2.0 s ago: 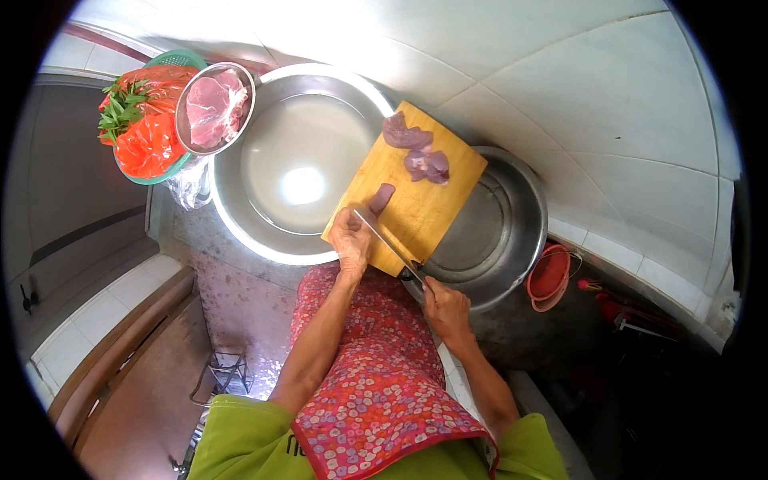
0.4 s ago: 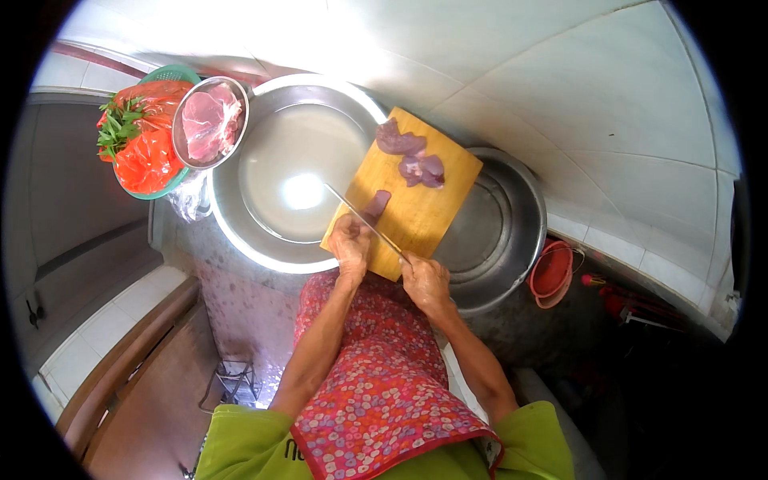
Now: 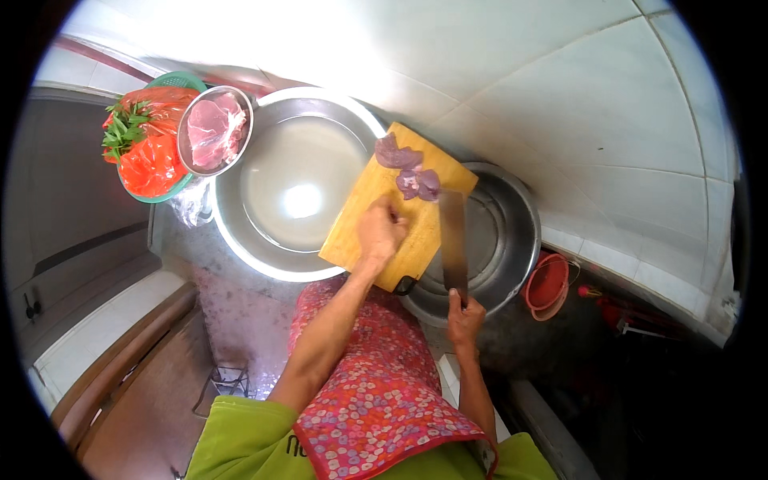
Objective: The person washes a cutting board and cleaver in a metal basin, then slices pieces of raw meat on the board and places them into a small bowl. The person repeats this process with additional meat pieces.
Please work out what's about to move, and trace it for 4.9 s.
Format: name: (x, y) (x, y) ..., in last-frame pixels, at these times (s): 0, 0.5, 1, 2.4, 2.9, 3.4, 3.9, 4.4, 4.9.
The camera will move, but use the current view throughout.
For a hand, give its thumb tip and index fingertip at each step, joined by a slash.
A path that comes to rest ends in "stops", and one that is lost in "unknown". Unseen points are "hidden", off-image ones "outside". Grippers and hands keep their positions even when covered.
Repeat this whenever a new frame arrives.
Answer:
steel cleaver: (454, 244) (454, 246) (451, 256) (421, 247) (422, 250) (431, 250) (418, 245) (406, 250) (405, 246)
small dark piece of meat: (395, 216) (423, 205) (435, 198) (413, 203) stops
small dark piece of meat: (428, 185) (428, 185) hidden (382, 215) (389, 214) (397, 208) (393, 218) stops
left hand: (400, 217)/(395, 211) (421, 185)/(419, 180) (432, 201)/(437, 191) (378, 207)/(377, 205) (367, 201)/(370, 200) (392, 218)/(393, 208) (382, 226)/(381, 218) (390, 220)/(387, 217) (388, 218)/(389, 215)
right hand: (453, 291)/(453, 295) (451, 293)/(451, 298) (446, 301)/(444, 308) (433, 294)/(433, 293) (432, 295)/(434, 297) (436, 297)/(437, 300) (427, 296)/(428, 291) stops

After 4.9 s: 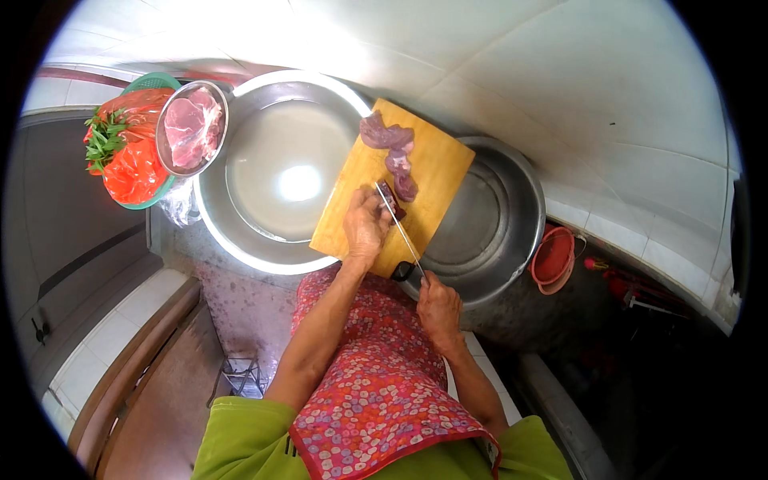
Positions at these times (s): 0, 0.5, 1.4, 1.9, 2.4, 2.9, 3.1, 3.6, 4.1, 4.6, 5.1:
steel cleaver: (401, 230) (387, 204) (418, 191) (445, 219) (389, 237) (403, 230) (399, 241) (380, 234) (403, 187) (436, 210) (433, 214)
small dark piece of meat with white fat: (398, 163) (398, 163) (398, 163) (400, 157) (350, 182) (368, 202) (366, 203) (362, 202) (363, 202) (379, 196) (366, 206)
left hand: (381, 202)/(382, 198) (379, 208)/(382, 206) (372, 205)/(367, 196) (400, 161)/(389, 156) (341, 176)/(336, 174) (358, 205)/(355, 199) (359, 215)/(354, 201) (367, 215)/(363, 201) (352, 213)/(347, 206) (370, 216)/(370, 209) (359, 216)/(353, 197)
right hand: (425, 284)/(427, 274) (412, 255)/(415, 251) (431, 244)/(433, 252) (446, 271)/(446, 276) (413, 287)/(414, 287) (420, 279)/(420, 279) (418, 282)/(419, 272) (412, 282)/(413, 273) (416, 238)/(418, 244) (437, 262)/(440, 268) (437, 265)/(438, 271)

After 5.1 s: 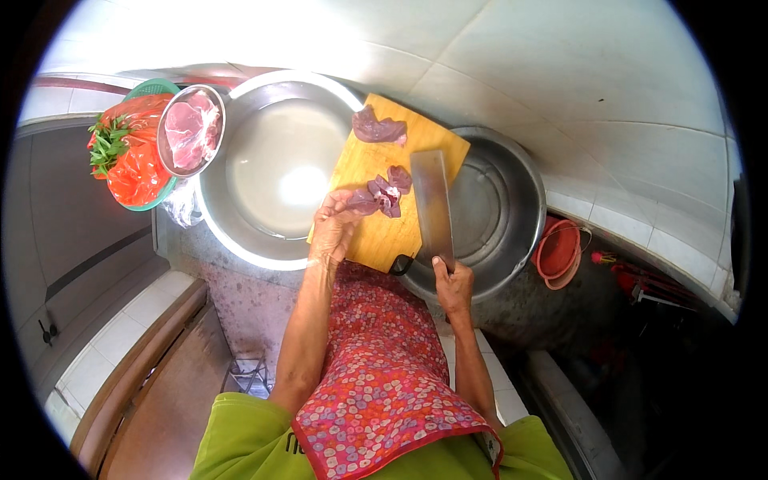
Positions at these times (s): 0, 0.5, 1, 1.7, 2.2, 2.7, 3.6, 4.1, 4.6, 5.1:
steel cleaver: (432, 208) (434, 209) (442, 210) (421, 214) (391, 215) (397, 215) (436, 231) (447, 247) (447, 235) (442, 252)
large pink slab of pork: (192, 131) (192, 131) (192, 131) (192, 131) (206, 121) (193, 128) (361, 200) (382, 201) stops
long dark strip of meat: (378, 127) (378, 127) (378, 127) (378, 127) (378, 127) (378, 127) (378, 127) (378, 127) (387, 127) (399, 125)
small dark piece of meat: (400, 179) (400, 179) (419, 164) stops
small dark piece of meat: (388, 198) (391, 197) (420, 178) stops
small dark piece of meat with white fat: (364, 200) (382, 187) (415, 170) stops
left hand: (358, 211)/(351, 192) (386, 212)/(372, 177) (418, 193)/(415, 162) (197, 143)/(184, 147) (209, 129)/(203, 128) (195, 126)/(184, 128) (353, 203)/(357, 190) (369, 210)/(354, 202) (372, 139)/(371, 116) (401, 137)/(404, 122)
right hand: (437, 260)/(440, 265) (439, 258)/(441, 266) (448, 260)/(449, 265) (431, 267)/(434, 268) (395, 263)/(402, 267) (398, 261)/(406, 267) (431, 284)/(435, 287) (451, 297)/(452, 298) (453, 285)/(456, 285) (443, 299)/(444, 300)

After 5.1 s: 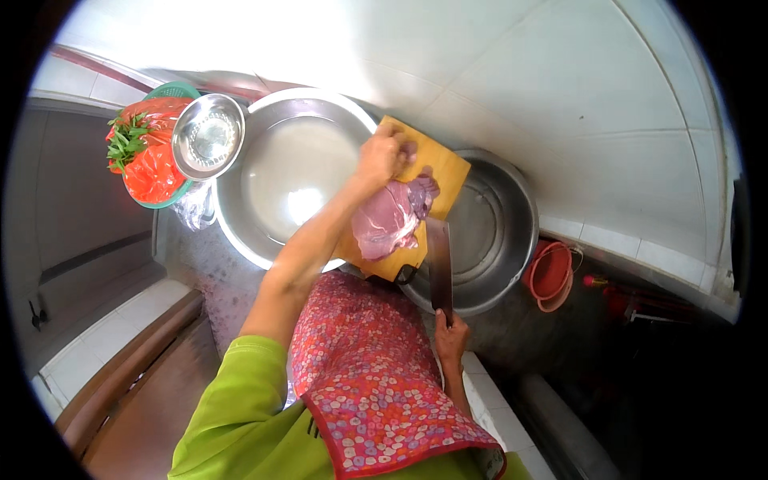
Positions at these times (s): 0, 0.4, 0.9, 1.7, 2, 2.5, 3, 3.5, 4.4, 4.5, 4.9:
steel cleaver: (439, 268) (434, 266) (442, 258) (439, 256) (411, 243) (444, 251) (423, 264) (437, 237) (393, 234) (387, 233) (383, 233)
large pink slab of pork: (386, 221) (383, 226) (391, 236) (381, 238) (379, 236) (380, 239) (383, 240) (390, 215) stops
left hand: (406, 160)/(409, 147) (381, 218)/(382, 194) (377, 231)/(384, 203) (372, 248)/(363, 242) (366, 251)/(359, 249) (339, 243)/(334, 245) (396, 226)/(390, 219) (378, 195)/(369, 191) (381, 219)/(393, 181) (379, 220)/(389, 183) (378, 220)/(386, 182)
right hand: (440, 311)/(441, 313) (441, 310)/(442, 310) (447, 304)/(448, 305) (450, 298)/(451, 302) (444, 277)/(445, 272) (452, 297)/(453, 305) (427, 309)/(430, 312) (434, 290)/(433, 293) (379, 288)/(380, 283) (377, 287)/(383, 278) (373, 291)/(383, 281)

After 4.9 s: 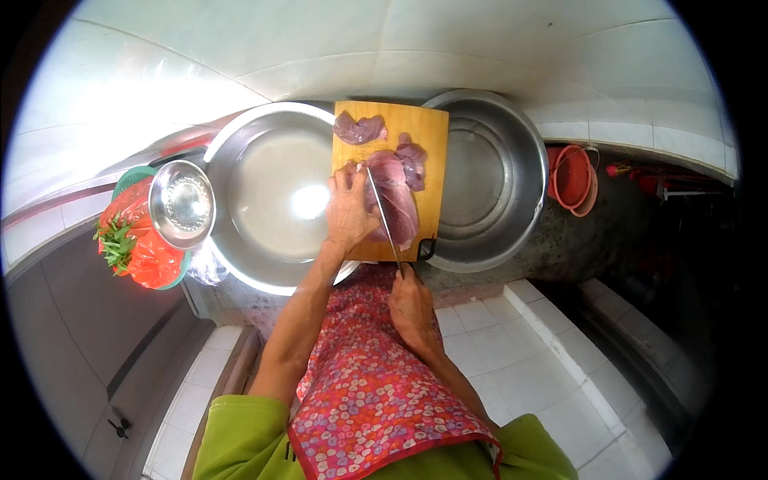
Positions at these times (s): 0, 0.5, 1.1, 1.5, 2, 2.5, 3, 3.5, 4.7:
steel cleaver: (384, 218) (373, 207) (378, 220) (368, 190) (370, 197) (364, 187) (411, 269) (421, 283) (439, 186)
small dark piece of meat: (412, 157) (412, 157) (412, 157) (412, 157) (412, 157) (412, 157) (412, 157) (412, 157) (412, 139)
left hand: (374, 207)/(365, 168) (369, 208)/(363, 173) (364, 205)/(358, 172) (363, 204)/(360, 177) (367, 205)/(360, 176) (367, 206)/(360, 173) (359, 197)/(353, 180) (336, 222)/(327, 207) (408, 163)/(413, 138)
right hand: (397, 278)/(403, 264) (388, 265)/(396, 254) (401, 280)/(404, 272) (392, 243)/(393, 244) (392, 244)/(395, 249) (388, 239)/(389, 236) (434, 309)/(437, 308) (449, 321)/(451, 319) (441, 229)/(458, 236)

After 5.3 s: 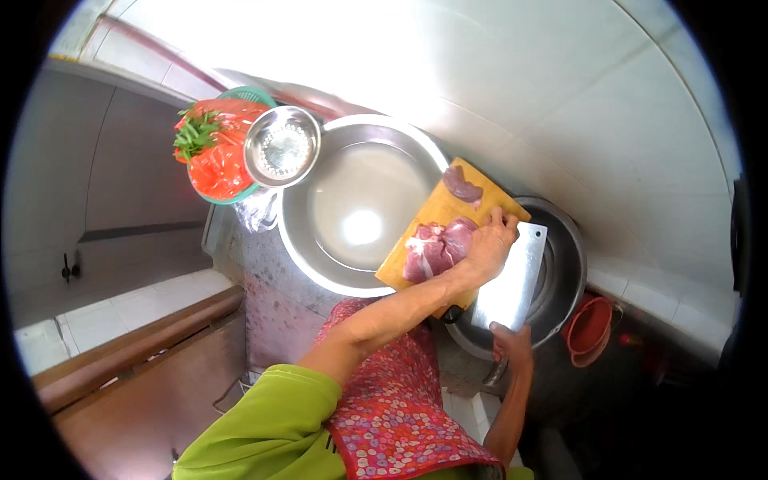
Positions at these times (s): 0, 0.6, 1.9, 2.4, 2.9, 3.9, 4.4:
steel cleaver: (512, 278) (322, 178) (300, 160) (312, 169) (498, 232) (502, 197) hidden
small steel bowl: (282, 146) (282, 146) (297, 150) (299, 160) (347, 198) (447, 255) (483, 242)
small dark piece of meat: (506, 222) (295, 139) (283, 142) (280, 152) (332, 177) (440, 229) (452, 220)
small dark piece of meat: hidden (296, 148) (285, 151) (283, 164) (329, 197) (436, 251) (443, 244)
small dark piece of meat with white fat: (475, 235) (475, 235) (475, 235) (275, 159) (327, 188) (419, 228) (426, 219)
left hand: (512, 235)/(509, 223) (286, 142)/(282, 131) (270, 182)/(261, 183) (274, 195)/(269, 182) (308, 231)/(308, 215) (398, 282)/(401, 260) (430, 263)/(436, 237)
right hand: (493, 322)/(497, 333) (330, 237)/(343, 245) (304, 201)/(311, 213) (342, 221)/(349, 214) (468, 278)/(493, 273) (480, 272)/(493, 253) (479, 278)/(491, 267)

